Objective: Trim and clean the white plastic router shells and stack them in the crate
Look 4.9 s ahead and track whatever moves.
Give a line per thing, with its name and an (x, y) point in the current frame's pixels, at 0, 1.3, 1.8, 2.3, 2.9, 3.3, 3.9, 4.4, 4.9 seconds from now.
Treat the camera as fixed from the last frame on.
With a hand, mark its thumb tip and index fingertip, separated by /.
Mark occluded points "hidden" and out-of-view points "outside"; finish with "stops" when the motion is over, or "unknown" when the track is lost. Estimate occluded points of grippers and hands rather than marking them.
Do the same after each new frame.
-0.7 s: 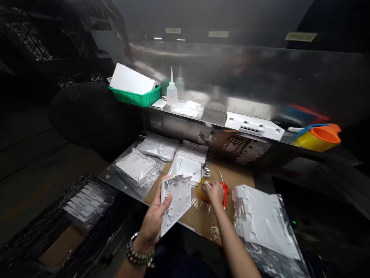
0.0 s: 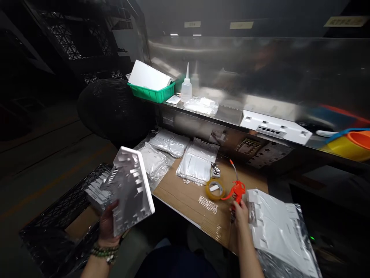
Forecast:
white plastic router shell: (132, 191) (116, 230) hidden hidden (251, 229) (253, 232) (203, 181) (203, 179) (206, 184)
red air blow gun: (238, 192) (175, 232) (207, 204) (232, 197) stops
left hand: (115, 207)/(119, 195) (120, 233)/(119, 227) unknown
right hand: (232, 197)/(232, 196) (173, 248)/(180, 236) (204, 205)/(203, 209) (216, 194)/(217, 192) (286, 274)/(276, 259) outside/(275, 263) (209, 189)/(208, 188) (206, 188)/(206, 187) (207, 195)/(210, 193)

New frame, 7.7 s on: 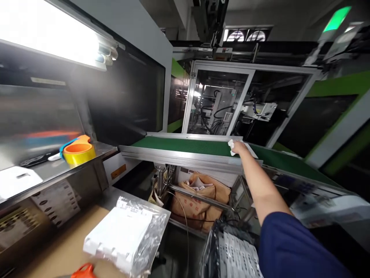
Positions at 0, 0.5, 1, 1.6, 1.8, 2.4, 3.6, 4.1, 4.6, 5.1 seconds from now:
white plastic router shell: (245, 148) (209, 157) (123, 179) outside outside outside outside outside hidden hidden

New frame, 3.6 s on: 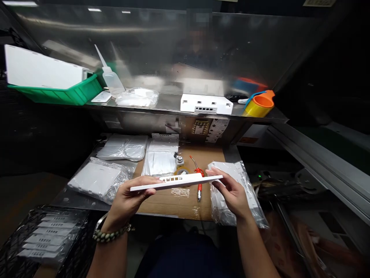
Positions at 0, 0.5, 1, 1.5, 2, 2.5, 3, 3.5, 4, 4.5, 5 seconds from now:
small white trimming tool: hidden (172, 178) (178, 178) (177, 158) (159, 158) (65, 209) (68, 217) (166, 175) (165, 183) (150, 160) (133, 173)
white plastic router shell: (176, 181) (173, 186) (123, 205) (104, 187) (107, 169) (112, 171) (119, 173) (123, 181) (121, 188) (117, 211) (119, 208)
left hand: (156, 190)/(159, 185) (143, 194)/(152, 191) (94, 207)/(105, 197) (69, 188)/(86, 174) (78, 164)/(100, 156) unknown
right hand: (214, 182)/(212, 168) (206, 185)/(203, 178) (181, 179)/(177, 177) (182, 160)/(181, 157) (160, 158)/(163, 159) (90, 208)/(84, 205) (94, 212)/(90, 210) (175, 175)/(174, 172) (173, 182)/(170, 181) (155, 160)/(153, 159) (141, 172)/(140, 171)

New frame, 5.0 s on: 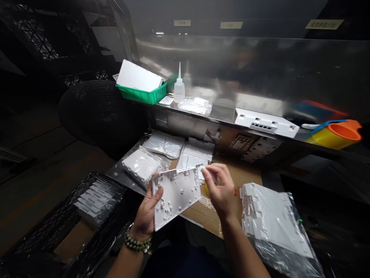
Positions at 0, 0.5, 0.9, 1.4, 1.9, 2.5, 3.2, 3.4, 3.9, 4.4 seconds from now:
small white trimming tool: (204, 169) (183, 178) (218, 176) (214, 184) hidden hidden hidden hidden (212, 178) hidden
white plastic router shell: (176, 195) (180, 195) (182, 197) (183, 194) (217, 208) (238, 215) (204, 180) (205, 182) (200, 180) (206, 176)
left hand: (160, 187)/(157, 171) (180, 188)/(178, 175) (165, 184)/(163, 173) (158, 184)/(167, 180) (192, 179)/(191, 178) (193, 168)/(192, 167) (192, 168)/(192, 167) (193, 169)/(192, 167) (190, 164)/(190, 163) (195, 161)/(206, 156)
right hand: (206, 171)/(205, 169) (188, 179)/(186, 176) (214, 173)/(214, 174) (215, 184)/(213, 189) (241, 217)/(234, 215) (261, 238)/(255, 232) (207, 189)/(206, 190) (209, 191)/(208, 191) (203, 186)/(202, 188) (208, 192)/(207, 191)

